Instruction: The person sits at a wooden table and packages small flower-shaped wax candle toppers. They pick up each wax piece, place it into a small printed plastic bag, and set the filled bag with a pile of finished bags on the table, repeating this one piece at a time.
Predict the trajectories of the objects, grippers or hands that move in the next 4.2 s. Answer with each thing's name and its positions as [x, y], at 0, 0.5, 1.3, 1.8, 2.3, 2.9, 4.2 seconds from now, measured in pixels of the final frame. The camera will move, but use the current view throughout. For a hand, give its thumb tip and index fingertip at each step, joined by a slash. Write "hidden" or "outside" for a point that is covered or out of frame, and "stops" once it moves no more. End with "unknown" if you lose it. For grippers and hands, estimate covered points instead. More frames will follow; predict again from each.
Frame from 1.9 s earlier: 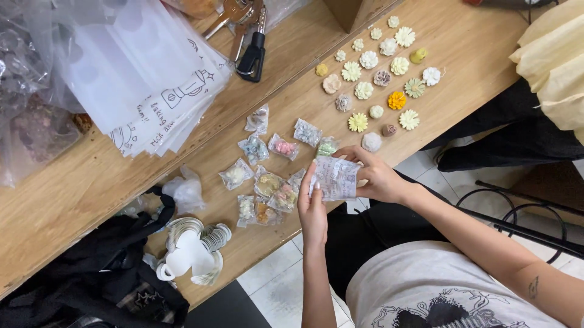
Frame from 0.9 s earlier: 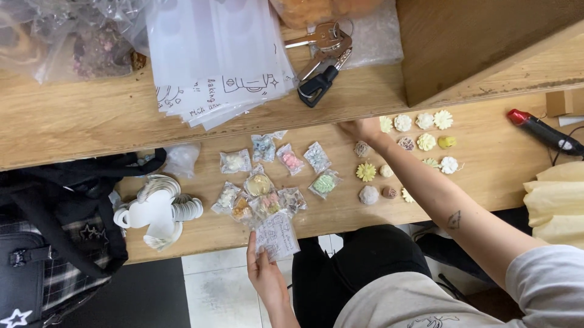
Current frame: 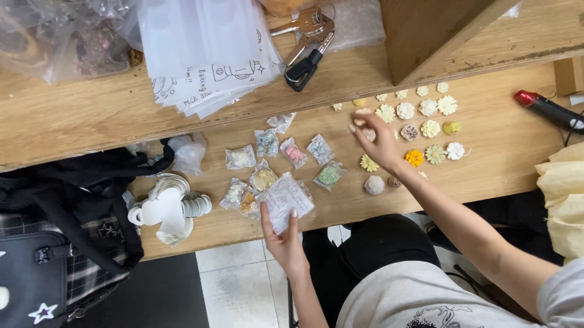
printed plastic bag: [286, 201] [331, 172] outside hidden hidden hidden hidden
printed plastic bag: [319, 149] [319, 149] [319, 149] [319, 149] [319, 149] [316, 152] [336, 219]
blue wax flower: [319, 149] [319, 149] [319, 149] [319, 149] [319, 149] [316, 152] [325, 215]
bagged pink-and-yellow wax flower: [275, 198] [275, 198] [275, 198] [275, 198] [273, 198] [264, 205] [251, 213]
bagged orange wax flower: [248, 202] [248, 202] [248, 202] [248, 202] [248, 202] [244, 211] [233, 217]
left hand: [292, 215]/[266, 202] [339, 193]/[306, 167] [331, 195]/[302, 168] [284, 218]/[262, 206] [274, 203]/[264, 194] [267, 217]/[271, 198] [330, 216]/[324, 202]
right hand: [351, 129]/[351, 116] [356, 149]/[348, 153] outside unknown

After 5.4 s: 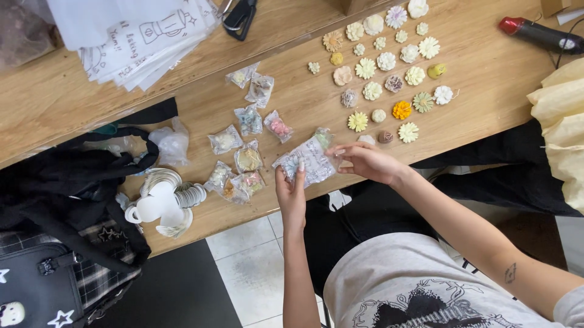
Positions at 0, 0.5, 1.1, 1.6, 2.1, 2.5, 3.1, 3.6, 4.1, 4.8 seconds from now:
printed plastic bag: [305, 162] [297, 182] [303, 175] [304, 164] [303, 160] [239, 166] [254, 169] [293, 162] [298, 164] [280, 156]
blue wax flower: [291, 168] [284, 182] [290, 173] [294, 165] [301, 163] [317, 89] [318, 81] [314, 83] stops
left hand: [300, 167]/[294, 156] [289, 183]/[286, 171] [294, 175]/[295, 161] [291, 165]/[294, 154] [284, 161]/[289, 152] [223, 175]/[225, 167] [237, 177]/[241, 170] [278, 157]/[284, 161] [284, 157]/[288, 163] [275, 167]/[240, 139]
right hand: [342, 153]/[330, 153] [323, 179]/[314, 175] [325, 186]/[317, 183] [318, 166]/[314, 155] [314, 158]/[314, 161] [321, 95]/[322, 99] [331, 88]/[323, 92] [288, 129]/[282, 123] [287, 140]/[295, 145] [283, 127]/[290, 130]

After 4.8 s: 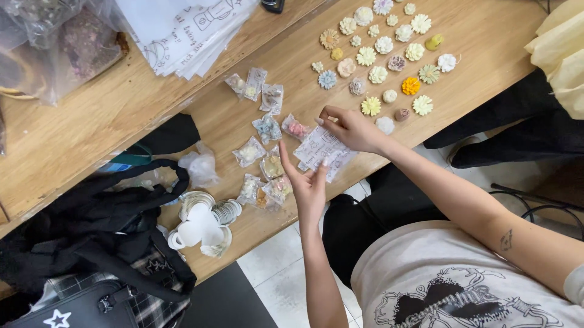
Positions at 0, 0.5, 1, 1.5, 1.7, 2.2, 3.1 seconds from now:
printed plastic bag: [324, 151] [330, 129] [354, 126] [351, 153] [350, 152] [350, 152] [354, 160]
left hand: [324, 162]/[283, 142] [333, 144]/[320, 130] [379, 140]/[358, 124] [378, 163]/[365, 148] [376, 163]/[363, 150] [382, 172]/[344, 153] [326, 151]/[318, 136]
right hand: [321, 123]/[326, 126] [371, 128]/[361, 129] [380, 133]/[368, 125] [369, 132]/[361, 139] [366, 125]/[358, 130] [362, 121]/[360, 119] [350, 131]/[348, 132]

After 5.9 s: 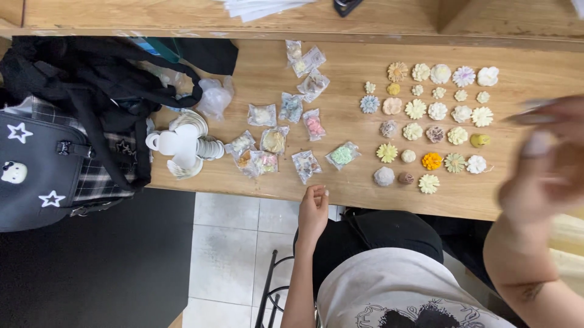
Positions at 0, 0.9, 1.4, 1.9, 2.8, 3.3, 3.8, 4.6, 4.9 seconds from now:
printed plastic bag: [308, 62] [308, 62] [308, 62] [308, 62] [321, 119] [328, 153] [334, 181] [342, 194] [348, 196]
round cream wax flower: [301, 67] [301, 67] [301, 67] [301, 67] [319, 119] [330, 151] [339, 177] [332, 189] [337, 192]
bagged green wax flower: [342, 156] [343, 163] [339, 158] [342, 165] [328, 166] stops
bagged pink-and-yellow wax flower: [265, 163] [291, 173] [286, 173] stops
bagged orange wax flower: [245, 160] [245, 160] [256, 165] stops
left hand: [326, 192]/[323, 187] [309, 193]/[295, 169] [262, 170]/[254, 154] [297, 180]/[283, 159] [317, 96]/[308, 91] [333, 174]/[325, 168] [331, 194]/[325, 184] [340, 195]/[337, 182] [344, 196]/[340, 186]
right hand: [473, 130]/[476, 127] [342, 176]/[337, 152] [331, 187]/[317, 164] [342, 184]/[346, 150] [362, 192]/[363, 168] [339, 161]/[338, 151] [335, 182]/[341, 175] [356, 197]/[346, 190] [369, 198]/[368, 189]

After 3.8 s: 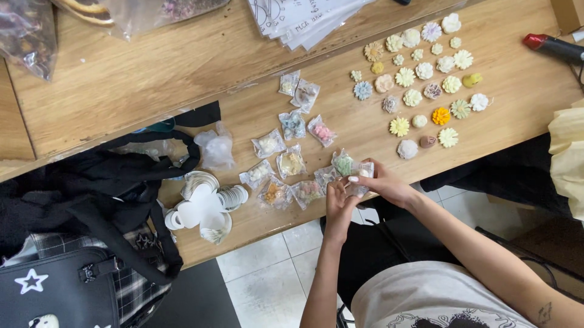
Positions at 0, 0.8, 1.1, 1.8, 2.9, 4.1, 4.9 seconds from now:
printed plastic bag: [360, 178] [371, 188] [376, 188] [401, 185] [335, 208] [320, 205] [339, 208]
round cream wax flower: [364, 172] [359, 187] [364, 188] [390, 186] [409, 154] [359, 69] hidden
left hand: [357, 192]/[347, 184] [365, 189]/[356, 177] [370, 189]/[361, 180] [374, 191]/[373, 184] [315, 217]/[312, 207] [320, 211]/[315, 205] [338, 212]/[325, 206]
right hand: [356, 179]/[355, 169] [380, 185]/[367, 182] [393, 181]/[388, 173] [415, 192]/[400, 179] [406, 167]/[399, 150] [358, 81]/[357, 62] [346, 75]/[345, 58]

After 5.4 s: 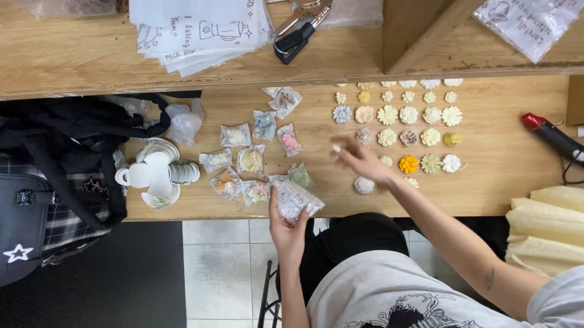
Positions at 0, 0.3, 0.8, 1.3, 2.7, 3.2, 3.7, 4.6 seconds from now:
printed plastic bag: [297, 200] [314, 191] [288, 200] [306, 199] hidden hidden hidden hidden
bagged beige wax flower: [286, 100] [286, 100] [286, 100] [286, 100] [286, 100] [286, 100] [276, 113] [255, 138]
left hand: [306, 209]/[276, 188] [314, 203]/[294, 179] [283, 207]/[273, 186] [294, 207]/[288, 184] [305, 209]/[301, 192] unknown
right hand: [340, 146]/[333, 141] [327, 181]/[318, 177] [303, 184]/[299, 178] [315, 176]/[318, 184] unknown

